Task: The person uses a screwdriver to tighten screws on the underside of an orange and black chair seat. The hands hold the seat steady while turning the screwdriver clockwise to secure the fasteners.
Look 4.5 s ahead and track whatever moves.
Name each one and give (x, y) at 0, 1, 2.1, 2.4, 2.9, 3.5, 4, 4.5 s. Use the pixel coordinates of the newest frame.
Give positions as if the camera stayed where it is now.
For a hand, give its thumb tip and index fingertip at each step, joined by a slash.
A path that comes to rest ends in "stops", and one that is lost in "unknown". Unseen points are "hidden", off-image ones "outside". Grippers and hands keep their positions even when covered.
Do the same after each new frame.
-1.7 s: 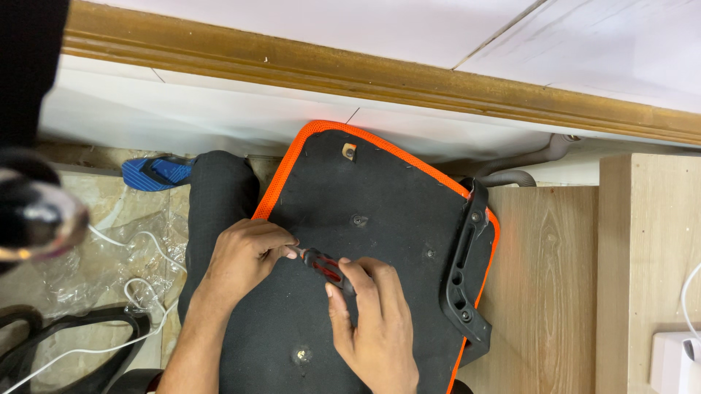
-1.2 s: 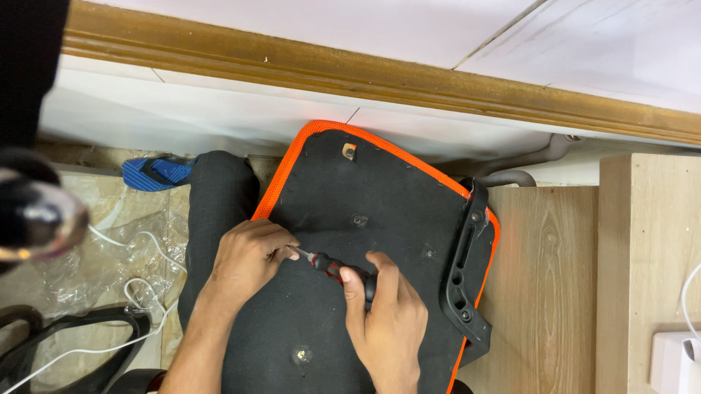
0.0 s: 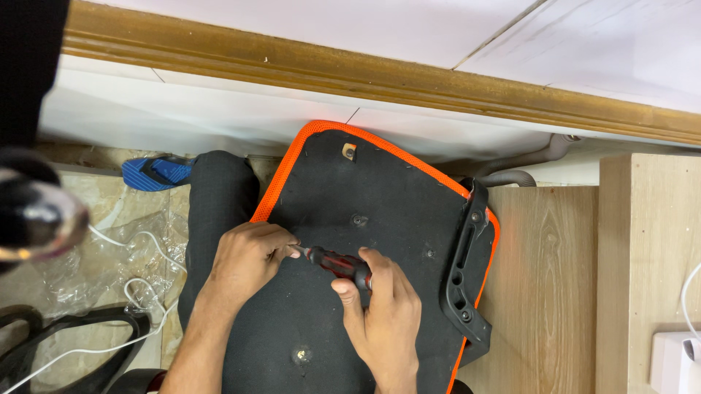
red and black screwdriver: (332, 263) (325, 264) (332, 263) (332, 271) (324, 271) (326, 269) (326, 269) (316, 280)
right hand: (336, 277)/(363, 251) (333, 287)/(346, 260) (335, 276)/(357, 255) (325, 289)/(351, 261) (321, 290)/(340, 263) (326, 288)/(349, 257) (316, 294)/(348, 258) (317, 300)/(328, 266)

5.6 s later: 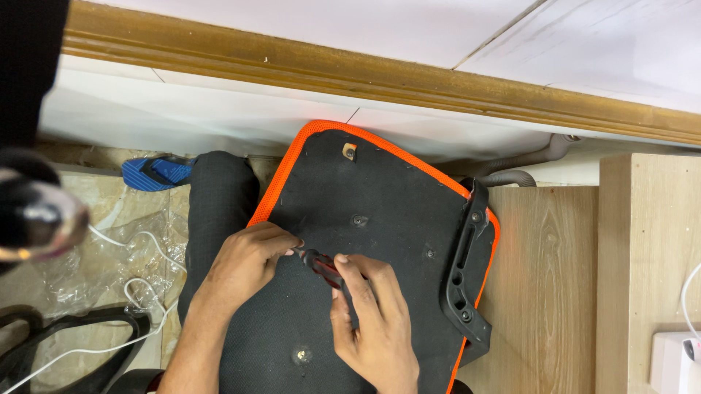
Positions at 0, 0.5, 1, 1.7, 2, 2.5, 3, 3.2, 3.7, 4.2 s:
red and black screwdriver: (322, 266) (329, 268) (329, 270) (327, 272) (323, 269) (326, 272) (321, 280) (328, 274) (330, 275) (327, 269)
right hand: (337, 291)/(342, 254) (320, 286)/(348, 246) (322, 292)/(351, 245) (317, 294)/(350, 247) (326, 294)/(339, 260) (317, 308)/(345, 253) (316, 311)/(345, 256) (325, 288)/(355, 256) (327, 297)/(357, 254) (328, 294)/(347, 256)

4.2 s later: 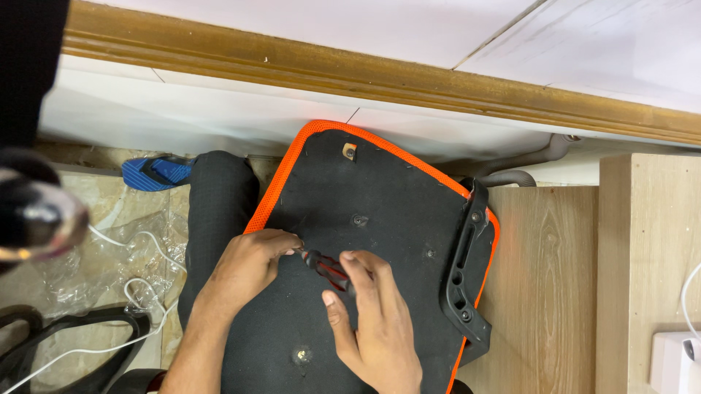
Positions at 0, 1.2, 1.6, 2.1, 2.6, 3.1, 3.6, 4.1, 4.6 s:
left hand: (276, 254)/(298, 245) (282, 253)/(298, 247) (285, 252)/(299, 245) (284, 254)/(298, 246) (276, 254)/(297, 247) (284, 249)/(298, 242) (292, 249)/(297, 245) (274, 253)/(296, 248) (273, 258)/(297, 248)
right hand: (328, 294)/(347, 255) (323, 294)/(330, 266) (327, 286)/(359, 248) (324, 292)/(355, 248) (332, 301)/(344, 260) (339, 288)/(340, 260) (346, 279)/(376, 250) (322, 300)/(356, 247) (321, 299)/(336, 259)

